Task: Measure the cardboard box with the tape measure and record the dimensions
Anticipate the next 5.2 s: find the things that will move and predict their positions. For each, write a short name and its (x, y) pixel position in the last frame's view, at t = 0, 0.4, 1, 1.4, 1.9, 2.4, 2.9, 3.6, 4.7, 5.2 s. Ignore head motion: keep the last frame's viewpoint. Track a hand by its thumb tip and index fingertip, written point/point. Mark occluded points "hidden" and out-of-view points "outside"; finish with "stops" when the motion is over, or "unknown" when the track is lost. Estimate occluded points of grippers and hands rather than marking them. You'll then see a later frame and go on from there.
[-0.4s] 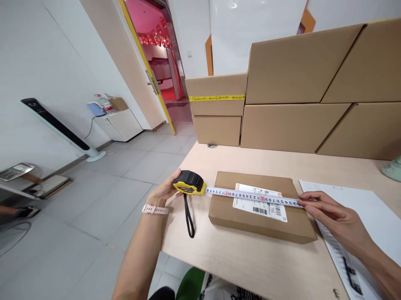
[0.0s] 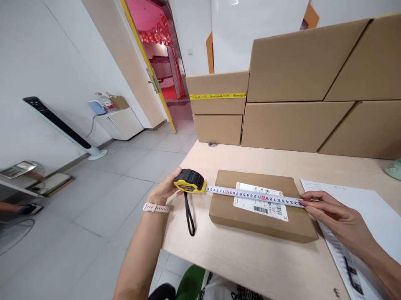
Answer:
yellow and black tape measure: (190, 182) (190, 182) (190, 181) (190, 186) outside (276, 299) (269, 286) (277, 274) (277, 274) (266, 282)
left hand: (184, 171)/(190, 176) (184, 170)/(190, 176) (184, 170)/(189, 176) (179, 173)/(188, 184) outside/(263, 279) outside/(281, 268) outside/(265, 235) outside/(277, 240) outside/(277, 236) outside/(271, 244)
right hand: (307, 208)/(300, 206) (307, 208)/(301, 207) (308, 208)/(302, 207) (327, 198)/(319, 192) (297, 175)/(288, 169) (255, 173)/(250, 171) (256, 177)/(250, 174) (256, 176)/(251, 177) (256, 176)/(251, 178) (260, 171)/(253, 171)

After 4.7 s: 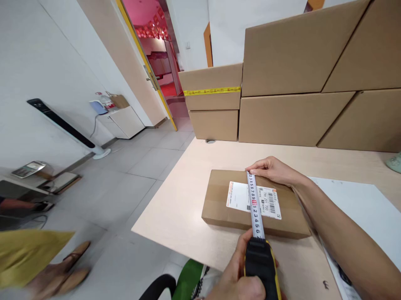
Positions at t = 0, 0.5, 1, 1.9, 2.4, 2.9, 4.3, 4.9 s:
yellow and black tape measure: (261, 268) (247, 280) (179, 262) (167, 223) (215, 251) (219, 258) (218, 263) (218, 264)
flat cardboard box with shipping label: (254, 203) (254, 203) (254, 203) (252, 174) stops
left hand: (264, 294)/(265, 231) outside/(257, 239) (171, 271)/(182, 217) (158, 214)/(186, 180) (206, 201)/(244, 211) (206, 205)/(245, 219) (209, 207)/(248, 222) (209, 208)/(248, 223)
right hand: (249, 172)/(246, 174) (253, 167)/(246, 167) (322, 197)/(311, 191) (280, 179)/(290, 155) (279, 179)/(286, 156) (292, 147)/(274, 148) (263, 138)/(256, 152) (263, 137)/(256, 152)

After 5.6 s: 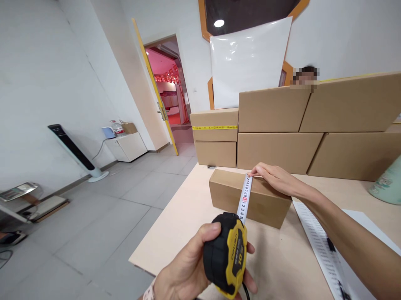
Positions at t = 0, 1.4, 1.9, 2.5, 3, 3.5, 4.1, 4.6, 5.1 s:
yellow and black tape measure: (226, 253) (227, 284) outside (230, 242) (222, 237) stops
black and clear pen: (338, 270) (338, 270) (338, 270) (343, 269) outside (399, 265) outside (398, 262) (398, 261)
left hand: (217, 221)/(248, 237) outside/(240, 240) outside/(268, 285) (225, 255)/(238, 223) (251, 269)/(263, 227) outside/(354, 284) outside/(351, 288) outside/(353, 286) outside/(353, 285)
right hand: (256, 166)/(253, 178) (297, 184)/(285, 173) (283, 286)/(269, 275) (333, 257)/(332, 257) (368, 247)/(373, 248) (341, 234)/(340, 245) (344, 248)/(363, 265) (341, 251)/(362, 267) (343, 252)/(363, 267)

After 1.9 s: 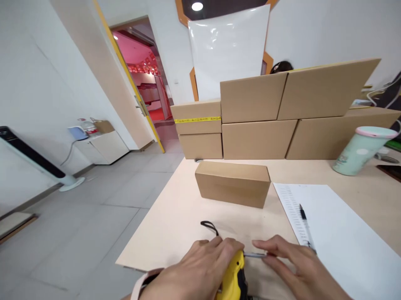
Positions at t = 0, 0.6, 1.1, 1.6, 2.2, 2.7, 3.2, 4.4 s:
yellow and black tape measure: (233, 277) (218, 228) (211, 224) stops
black and clear pen: (307, 227) (310, 232) (352, 221) (348, 222) (351, 217) (350, 222) (349, 222) (354, 223)
left hand: outside/(250, 256) (213, 240)/(225, 209) (238, 247)/(246, 209) outside/(320, 243) outside/(318, 247) outside/(319, 244) stops
right hand: (263, 254)/(252, 248) (305, 225)/(303, 225) (329, 211)/(332, 211) (310, 204)/(309, 214) (312, 216)/(325, 227) (310, 219)/(325, 229) stops

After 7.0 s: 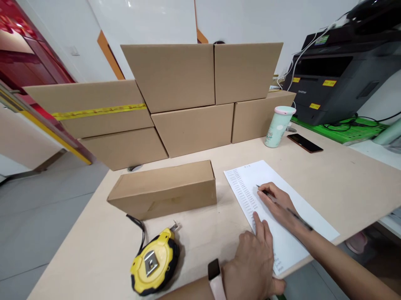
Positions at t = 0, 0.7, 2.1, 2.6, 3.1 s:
yellow and black tape measure: (155, 262) (156, 260) hidden hidden outside
black and clear pen: (284, 208) (266, 234) stops
left hand: (284, 285)/(265, 223) (143, 288)/(147, 241) unknown
right hand: (261, 193)/(261, 194) (234, 180)/(228, 159) unknown

